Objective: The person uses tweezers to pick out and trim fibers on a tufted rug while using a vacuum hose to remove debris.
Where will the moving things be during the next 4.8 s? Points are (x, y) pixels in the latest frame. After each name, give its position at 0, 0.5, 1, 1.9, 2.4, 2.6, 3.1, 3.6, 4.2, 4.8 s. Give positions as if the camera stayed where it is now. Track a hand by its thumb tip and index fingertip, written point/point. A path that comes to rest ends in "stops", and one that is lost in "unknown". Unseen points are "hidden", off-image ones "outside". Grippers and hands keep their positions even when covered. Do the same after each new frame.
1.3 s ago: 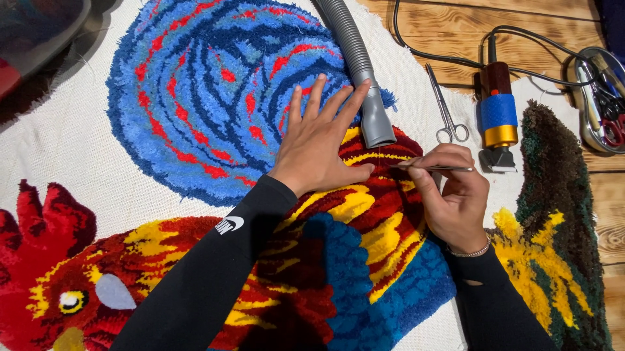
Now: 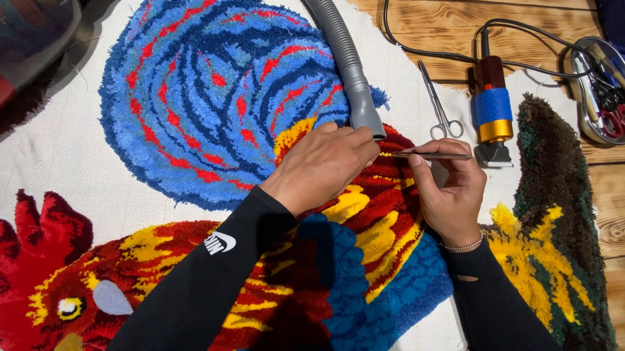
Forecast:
metal tweezers: (432, 155) (407, 172) (407, 172) (434, 160) (445, 147) (418, 154) (414, 162) (403, 165) stops
left hand: (363, 164)/(366, 161) (362, 156)/(373, 142) (374, 188)/(373, 93) (375, 171)/(357, 87) (366, 169)/(351, 82) (372, 182)/(345, 89) (372, 231)/(364, 173) stops
right hand: (414, 158)/(420, 149) (389, 177)/(392, 168) (390, 177)/(390, 168) (413, 163)/(419, 153) (421, 153)/(428, 141) (399, 162)/(404, 149) (396, 167)/(400, 155) (386, 171)/(389, 161) (381, 174)/(382, 164) (384, 172)/(388, 161)

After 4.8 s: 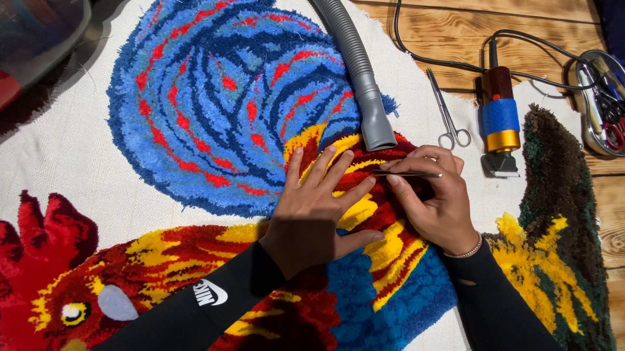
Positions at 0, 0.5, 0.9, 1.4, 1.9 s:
metal tweezers: (407, 175) (406, 171) (405, 174) (414, 169) (422, 166)
right hand: (390, 179)/(394, 168) (391, 178)/(394, 168) (388, 180)/(392, 169) (395, 174)/(397, 167) (403, 171)/(408, 163)

